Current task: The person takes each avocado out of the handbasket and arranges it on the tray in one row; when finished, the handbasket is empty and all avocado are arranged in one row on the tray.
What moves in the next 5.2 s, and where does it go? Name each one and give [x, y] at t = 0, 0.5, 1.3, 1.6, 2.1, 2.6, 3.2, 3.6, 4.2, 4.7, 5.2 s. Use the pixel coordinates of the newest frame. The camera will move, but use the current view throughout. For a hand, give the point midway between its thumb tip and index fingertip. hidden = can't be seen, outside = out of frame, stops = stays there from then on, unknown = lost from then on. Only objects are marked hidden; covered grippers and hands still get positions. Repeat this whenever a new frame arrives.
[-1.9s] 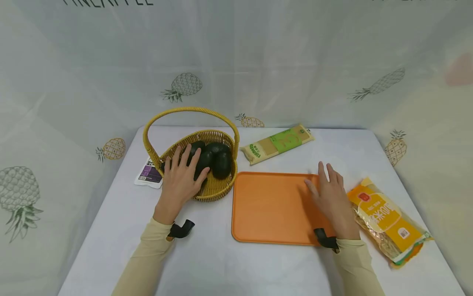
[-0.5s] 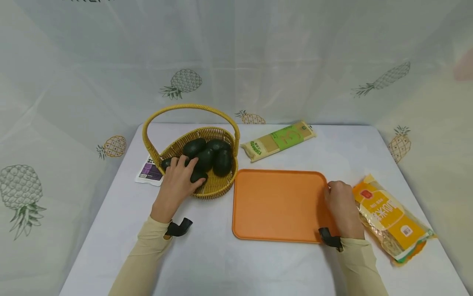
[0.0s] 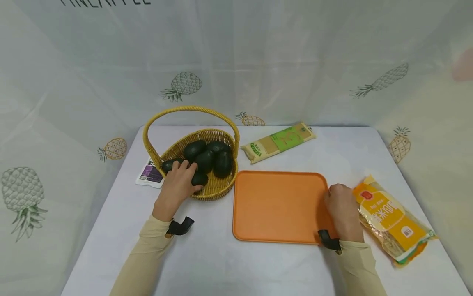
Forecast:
dark green avocado: [196, 179] [196, 179] [198, 176] [200, 172] [202, 170] [204, 168] [211, 168] [214, 168] [219, 167] [223, 169] [229, 170]
left hand: [197, 179] [198, 182] [199, 177] [201, 174] [204, 171] [205, 169] [212, 168] [214, 168] [220, 168] [225, 169] [232, 171]
right hand: [334, 197] [335, 205] stops

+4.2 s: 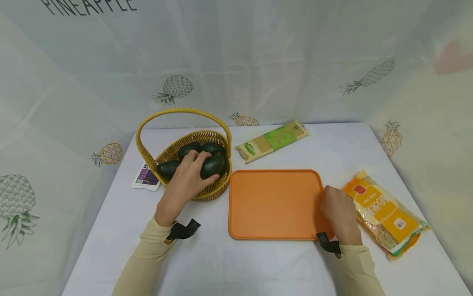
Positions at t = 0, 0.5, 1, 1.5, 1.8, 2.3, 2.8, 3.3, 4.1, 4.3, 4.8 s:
dark green avocado: [211, 167] [215, 168] [221, 169] [224, 168] [227, 169] [229, 169] [233, 169] [239, 169] [247, 173] stops
left hand: [213, 167] [218, 168] [224, 170] [228, 170] [230, 170] [233, 170] [236, 170] [242, 170] [251, 174] stops

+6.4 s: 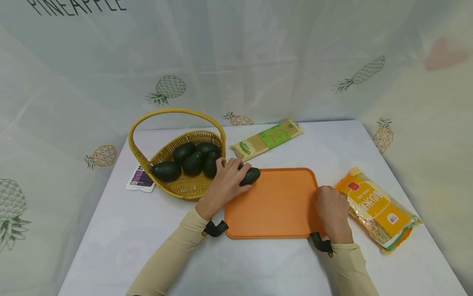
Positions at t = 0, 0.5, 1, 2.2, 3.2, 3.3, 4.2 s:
left hand: [252, 179] [251, 180] [250, 181] [250, 181] [249, 178] [249, 178] [222, 164]

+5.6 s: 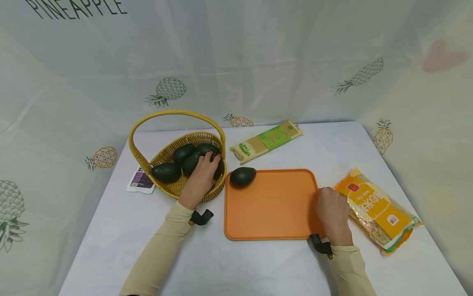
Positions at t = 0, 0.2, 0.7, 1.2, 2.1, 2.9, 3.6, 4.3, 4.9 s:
dark green avocado: [214, 167] [214, 167] [214, 167] [213, 166] [211, 165] [213, 167] [217, 167] [223, 167] [228, 167]
left hand: [218, 169] [218, 169] [218, 169] [217, 168] [215, 167] [217, 168] [222, 169] [228, 169] [234, 169]

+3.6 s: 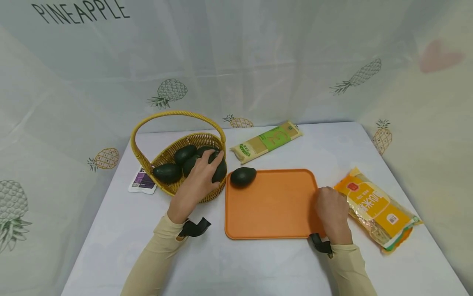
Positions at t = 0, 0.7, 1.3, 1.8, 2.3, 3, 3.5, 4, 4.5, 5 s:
dark green avocado: [217, 167] [224, 167] [229, 167] [233, 166] [237, 167] [242, 169] [246, 171] [248, 171] [251, 171] [253, 172]
left hand: [222, 169] [228, 169] [234, 169] [239, 169] [243, 171] [248, 173] [253, 174] [255, 173] [257, 174] [259, 175]

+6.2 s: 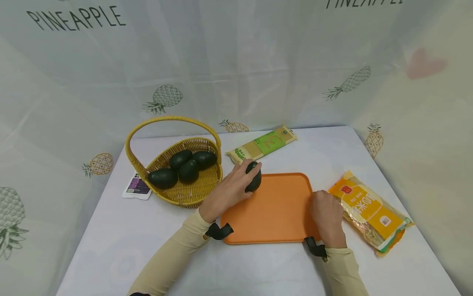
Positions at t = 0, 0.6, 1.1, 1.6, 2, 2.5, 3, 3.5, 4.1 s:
dark green avocado: [252, 177] [254, 177] [255, 177] [255, 178] [256, 177] [258, 178] [262, 178] stops
left hand: [258, 181] [261, 181] [262, 181] [262, 182] [262, 181] [264, 181] [269, 182] stops

